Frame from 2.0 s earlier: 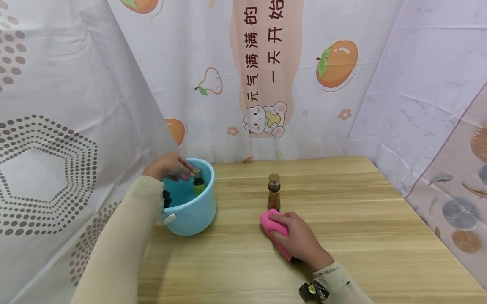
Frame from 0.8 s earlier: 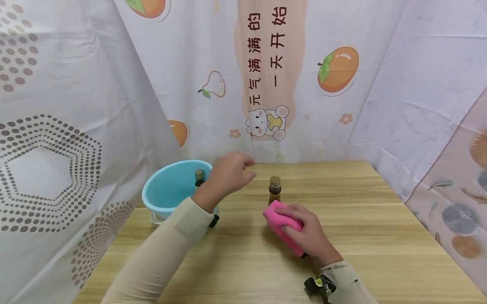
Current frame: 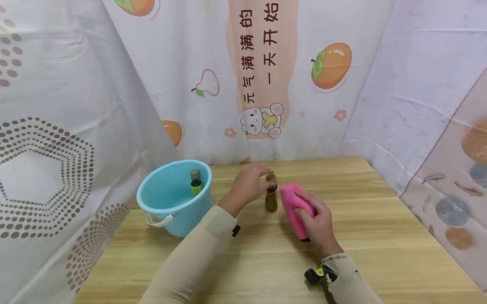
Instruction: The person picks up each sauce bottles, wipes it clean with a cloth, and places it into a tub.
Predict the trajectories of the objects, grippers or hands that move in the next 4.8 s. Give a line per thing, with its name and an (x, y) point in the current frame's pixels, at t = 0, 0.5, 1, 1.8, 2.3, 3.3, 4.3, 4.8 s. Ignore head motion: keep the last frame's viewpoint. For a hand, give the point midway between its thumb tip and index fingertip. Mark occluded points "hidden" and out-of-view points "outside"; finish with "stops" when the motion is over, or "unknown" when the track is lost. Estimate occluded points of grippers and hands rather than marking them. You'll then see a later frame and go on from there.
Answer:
pink cleaning sponge: (296, 211) (299, 211) (288, 216) (280, 218) (280, 219) (280, 226) (280, 229) (279, 225)
amber sauce bottle with gold cap: (271, 194) (270, 198) (263, 210) (261, 215) stops
left hand: (273, 179) (272, 184) (265, 196) (262, 200) stops
right hand: (296, 201) (298, 200) (285, 204) (276, 206) (274, 207) (273, 213) (273, 219) (272, 213)

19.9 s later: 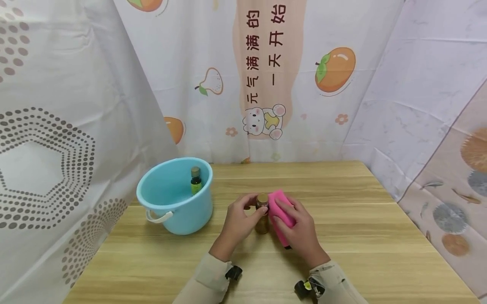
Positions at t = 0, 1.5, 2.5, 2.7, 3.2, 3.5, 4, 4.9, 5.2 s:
pink cleaning sponge: (282, 218) (281, 222) (281, 224) (280, 227) (281, 228) (281, 227) (281, 221) (281, 227) (281, 229)
right hand: (275, 210) (273, 212) (273, 215) (272, 217) (272, 220) (272, 219) (274, 213) (272, 219) (272, 221)

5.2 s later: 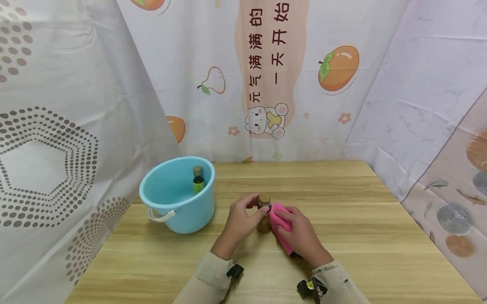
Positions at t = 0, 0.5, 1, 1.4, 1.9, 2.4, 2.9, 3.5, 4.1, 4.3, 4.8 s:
pink cleaning sponge: (283, 229) (283, 229) (284, 221) (284, 220) (283, 224) (282, 229) (283, 225) (283, 219) (283, 224) (282, 227) (282, 229)
right hand: (275, 220) (275, 220) (276, 212) (277, 211) (274, 216) (275, 221) (275, 216) (277, 210) (275, 215) (275, 219) (274, 221)

